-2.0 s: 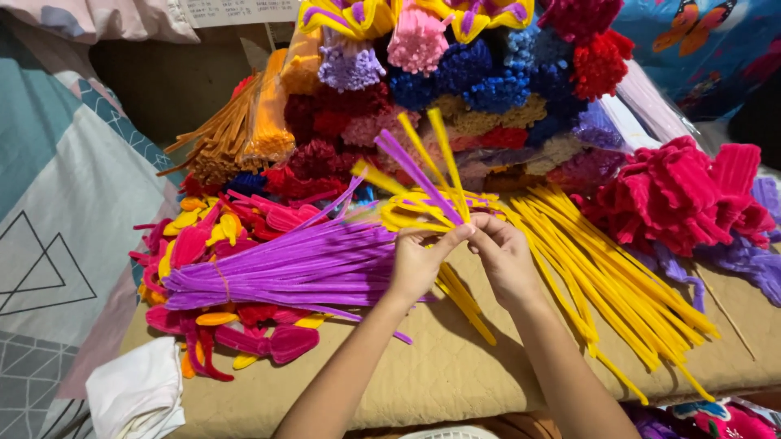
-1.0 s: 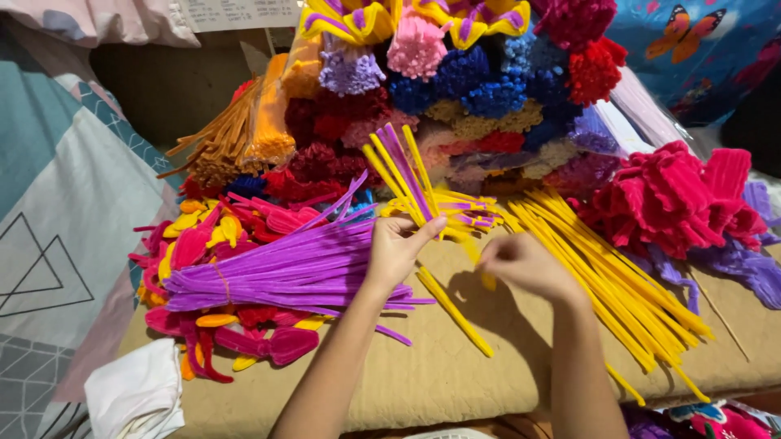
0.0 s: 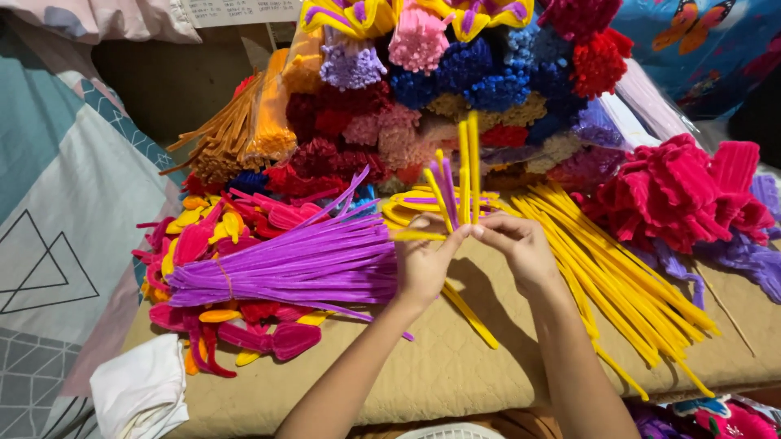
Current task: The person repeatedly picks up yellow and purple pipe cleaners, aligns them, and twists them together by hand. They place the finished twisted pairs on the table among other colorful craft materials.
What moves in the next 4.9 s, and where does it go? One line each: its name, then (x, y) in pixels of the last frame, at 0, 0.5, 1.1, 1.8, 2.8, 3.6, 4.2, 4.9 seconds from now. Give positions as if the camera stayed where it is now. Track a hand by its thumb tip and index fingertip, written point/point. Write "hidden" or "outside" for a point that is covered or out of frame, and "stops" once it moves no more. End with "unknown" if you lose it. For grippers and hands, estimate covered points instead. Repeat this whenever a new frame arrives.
yellow and purple pipe cleaner bunch: (450, 198) (379, 193) (379, 191) (397, 197) (435, 229) (480, 310) (451, 284) (420, 252)
folded yellow pipe cleaner: (467, 312) (467, 312) (467, 312) (467, 312) (467, 312) (467, 312) (467, 312) (476, 243)
left hand: (471, 227)/(457, 229) (389, 183)/(392, 199) (392, 185)/(394, 199) (427, 203)/(419, 202) (378, 204)/(376, 204) (516, 301)/(544, 311) (480, 279)/(466, 315) (441, 244)/(456, 240)
right hand: (468, 230)/(469, 224) (487, 220)/(488, 219) (474, 226)/(474, 223) (469, 221)/(470, 223) (503, 230)/(502, 229) (516, 270)/(528, 274) (489, 227)/(486, 222) (478, 231)/(480, 232)

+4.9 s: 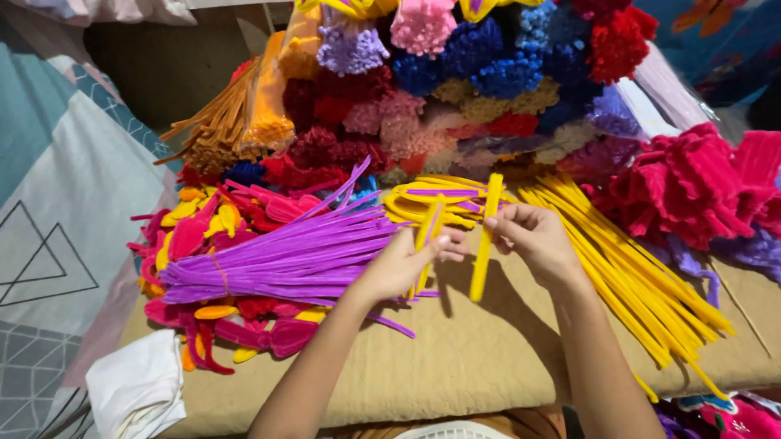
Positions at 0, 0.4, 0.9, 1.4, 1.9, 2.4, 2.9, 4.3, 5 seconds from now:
yellow and purple pipe cleaner bunch: (426, 246) (455, 256) (424, 249) (435, 261) (433, 261) (432, 260) (432, 261) (448, 279) (440, 300)
folded yellow pipe cleaner: (486, 238) (496, 222) (469, 251) (514, 325) (525, 341) (526, 339) (533, 335) (518, 327) (514, 349)
left hand: (449, 239)/(464, 234) (484, 258)/(488, 261) (452, 239)/(461, 235) (466, 257)/(480, 259) (458, 254)/(468, 255) (457, 254)/(468, 255) (458, 255)/(466, 254) (477, 259)/(475, 252) (469, 277)/(475, 289)
right hand: (487, 224)/(489, 225) (496, 209)/(502, 212) (554, 197)/(526, 195) (496, 239)/(495, 245) (475, 260)/(476, 268) (474, 266)/(474, 269) (472, 270)/(472, 274) (472, 246)/(475, 252) (462, 266)/(461, 269)

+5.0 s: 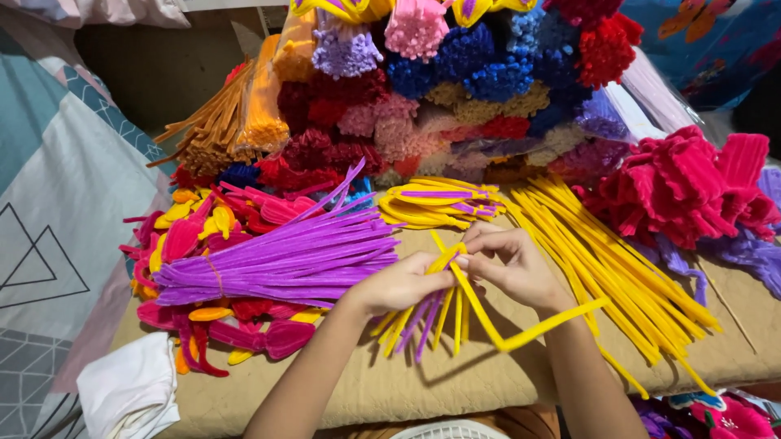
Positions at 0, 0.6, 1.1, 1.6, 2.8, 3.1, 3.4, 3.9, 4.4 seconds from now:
yellow and purple pipe cleaner bunch: (431, 300) (424, 303) (421, 303) (395, 300) (411, 325) (411, 328) (409, 338) (425, 338) (413, 355)
folded yellow pipe cleaner: (503, 345) (471, 362) (465, 367) (464, 259) hidden hidden hidden hidden hidden
left hand: (459, 277)/(466, 289) (468, 267)/(482, 278) (473, 269)/(487, 281) (459, 278)/(453, 292) (446, 320)/(445, 317) (447, 319)/(448, 309) (448, 320)/(448, 312) (454, 314)/(453, 316) (442, 333)/(442, 337)
right hand: (453, 266)/(451, 268) (461, 259)/(456, 252) (470, 252)/(468, 249) (584, 167)/(589, 158) (460, 308)/(461, 306) (460, 309)/(463, 311) (462, 316)/(465, 311) (500, 286)/(494, 288) (474, 347)/(460, 329)

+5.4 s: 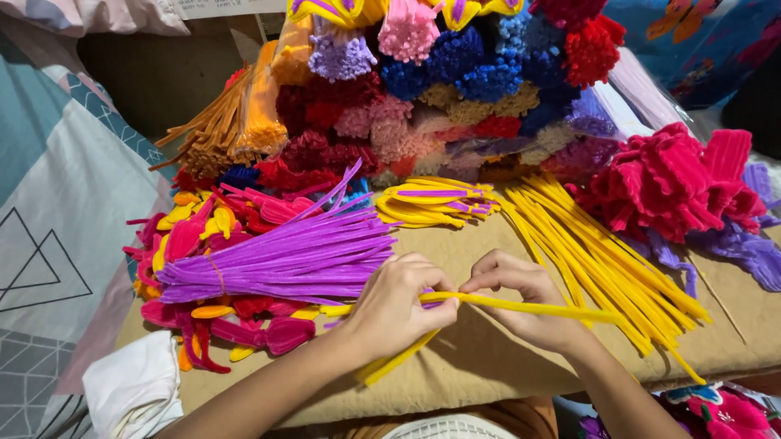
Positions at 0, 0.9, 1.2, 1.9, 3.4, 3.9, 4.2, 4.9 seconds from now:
yellow and purple pipe cleaner bunch: (421, 323) (445, 257) (442, 266) (447, 269) (460, 288) (471, 269) stops
left hand: (457, 302)/(447, 302) (449, 225)/(449, 218) (451, 224)/(452, 219) (447, 241)/(453, 219) (473, 271)/(481, 288) (463, 282)/(463, 301) (475, 284)/(484, 296) (470, 293)/(456, 313)
right hand: (469, 298)/(461, 292) (470, 255)/(468, 249) (475, 257)/(464, 259) (459, 272)/(453, 254) (475, 275)/(459, 269) (482, 270)/(478, 260) (478, 264)/(480, 266) (485, 270)/(473, 258)

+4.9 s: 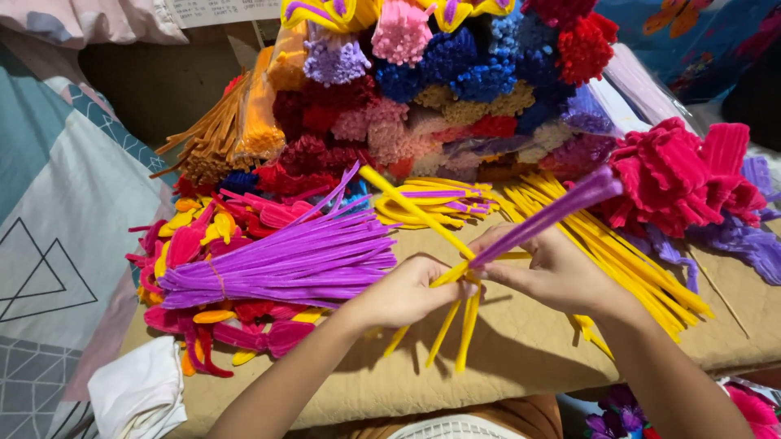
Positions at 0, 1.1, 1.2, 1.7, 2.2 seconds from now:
yellow and purple pipe cleaner bunch: (471, 271) (477, 271) (482, 268) (466, 291) (485, 261)
left hand: (468, 293)/(453, 313) (485, 303)/(499, 312) (460, 294)/(462, 320) (472, 305)/(456, 328) (482, 337)/(494, 361)
right hand: (482, 270)/(469, 259) (472, 274)/(475, 275) (476, 271)/(480, 274) (458, 295)/(464, 302) (488, 260)/(483, 259)

